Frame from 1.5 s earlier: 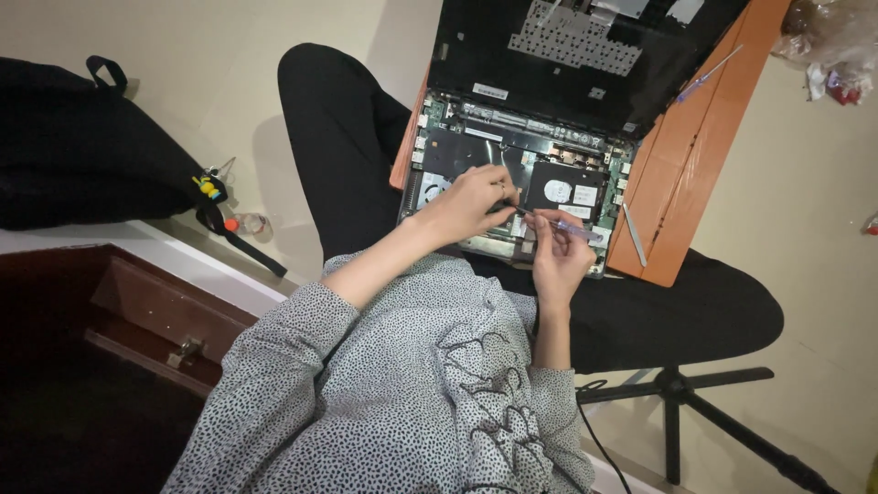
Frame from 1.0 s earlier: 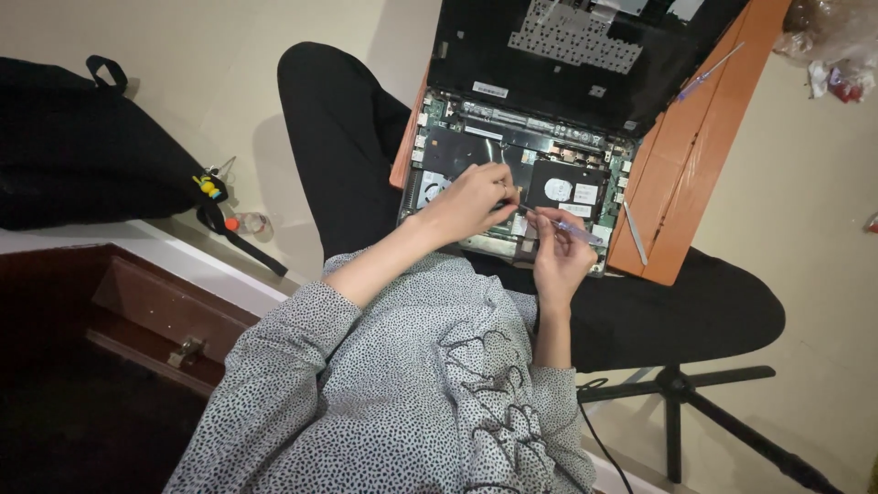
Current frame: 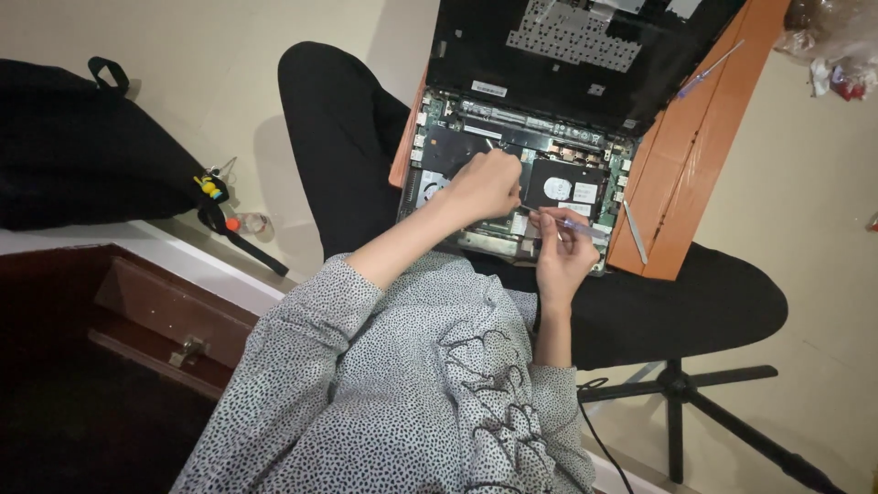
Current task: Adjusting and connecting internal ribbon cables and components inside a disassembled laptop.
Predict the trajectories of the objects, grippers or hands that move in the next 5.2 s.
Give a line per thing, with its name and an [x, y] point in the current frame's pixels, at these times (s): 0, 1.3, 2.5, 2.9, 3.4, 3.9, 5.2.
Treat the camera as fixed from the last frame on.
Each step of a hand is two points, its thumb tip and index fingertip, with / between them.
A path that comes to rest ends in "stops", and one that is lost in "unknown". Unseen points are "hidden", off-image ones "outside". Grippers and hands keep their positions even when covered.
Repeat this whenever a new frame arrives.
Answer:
clear purple-handled screwdriver: [560, 221] [734, 184] [663, 152] stops
black precision screwdriver with blue cap: hidden hidden hidden [655, 171] [657, 195] [663, 199] [549, 196]
right hand: [547, 215]/[550, 212] [713, 206]/[715, 192] [647, 167]/[653, 154] [679, 162]/[679, 150] [681, 184]/[674, 177] [687, 189]/[687, 178] [555, 200]/[560, 190]

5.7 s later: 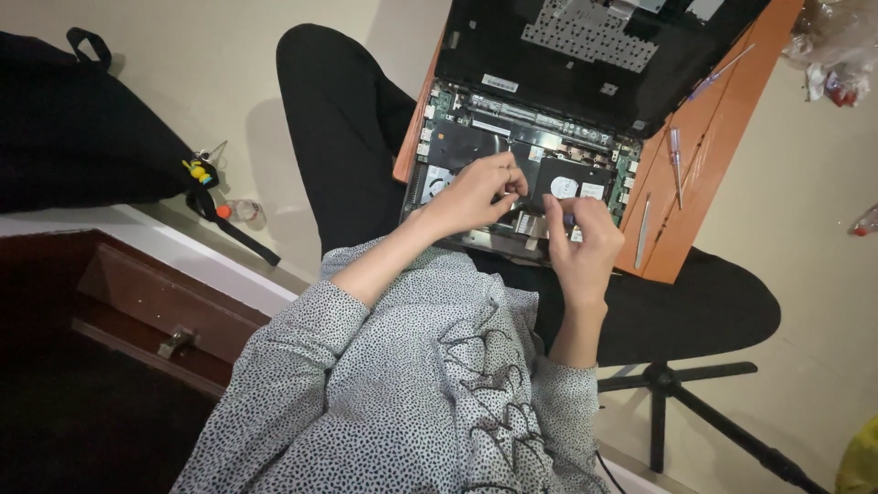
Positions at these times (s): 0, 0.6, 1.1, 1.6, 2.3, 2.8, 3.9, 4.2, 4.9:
black precision screwdriver with blue cap: [551, 214] [598, 225] [645, 248] [658, 302] [641, 302] [642, 297] [641, 295] [639, 293] [632, 262]
left hand: [512, 199]/[517, 197] [521, 205]/[515, 202] [521, 190]/[529, 189] [519, 177]/[516, 180] [417, 201]/[418, 197] [425, 207]/[424, 206] [420, 195]/[418, 193] [431, 191]/[429, 189] [484, 186]/[473, 190]
right hand: [549, 195]/[553, 214] [610, 209]/[598, 223] [680, 257]/[653, 264] [679, 287]/[657, 302] [674, 283]/[647, 300] [676, 276]/[651, 296] [677, 276]/[651, 294] [674, 275]/[648, 291] [676, 254]/[651, 259]

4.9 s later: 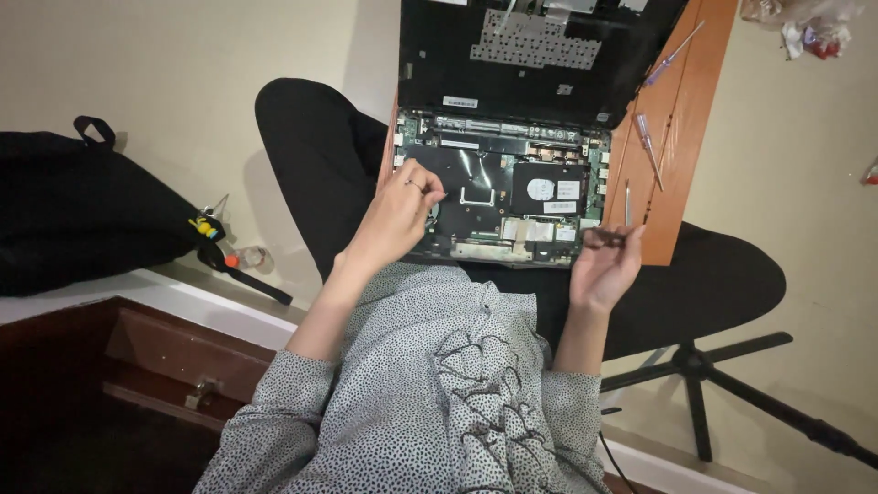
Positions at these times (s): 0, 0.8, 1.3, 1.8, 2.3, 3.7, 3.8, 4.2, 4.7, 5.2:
black precision screwdriver with blue cap: [608, 240] [569, 208] [609, 221] [592, 225] [574, 226] [571, 251] [582, 253] [610, 237] [588, 222] [589, 231]
left hand: [442, 194]/[432, 200] [473, 207]/[459, 217] [527, 223]/[530, 211] [521, 235]/[530, 219] [538, 211]/[536, 219] [533, 194]/[532, 200] [534, 196]/[532, 201] [538, 199]/[540, 204] [516, 181]/[515, 185] [501, 194]/[495, 201]
right hand: [649, 225]/[625, 234] [579, 221]/[580, 215] [627, 228]/[629, 210] [607, 238]/[609, 229] [586, 245]/[585, 241] [600, 278]/[592, 267] [611, 275]/[600, 269] [634, 256]/[624, 248] [608, 236]/[605, 237] [619, 245]/[612, 241]

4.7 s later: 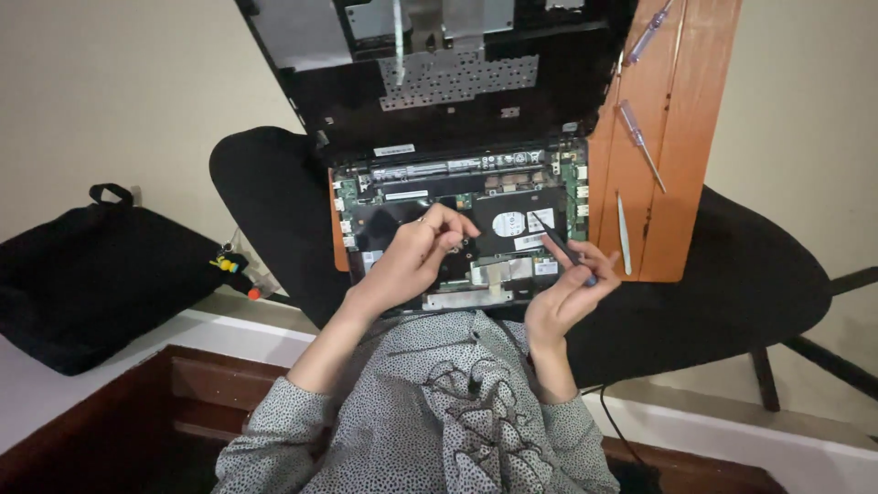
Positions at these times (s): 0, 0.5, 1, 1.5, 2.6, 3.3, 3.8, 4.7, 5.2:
black precision screwdriver with blue cap: [565, 250] [572, 253] [569, 254] [533, 280] stops
left hand: [461, 235]/[460, 239] [447, 251]/[441, 261] [445, 251]/[442, 259] [458, 276]/[449, 275] [457, 272]/[446, 274] [458, 274]/[452, 272] [459, 274]/[453, 270] [464, 281]/[457, 277] [462, 277]/[457, 276]
right hand: [588, 269]/[588, 262] [606, 271]/[600, 262] [609, 266]/[600, 264] [560, 274]/[563, 274] [562, 272]/[564, 273] stops

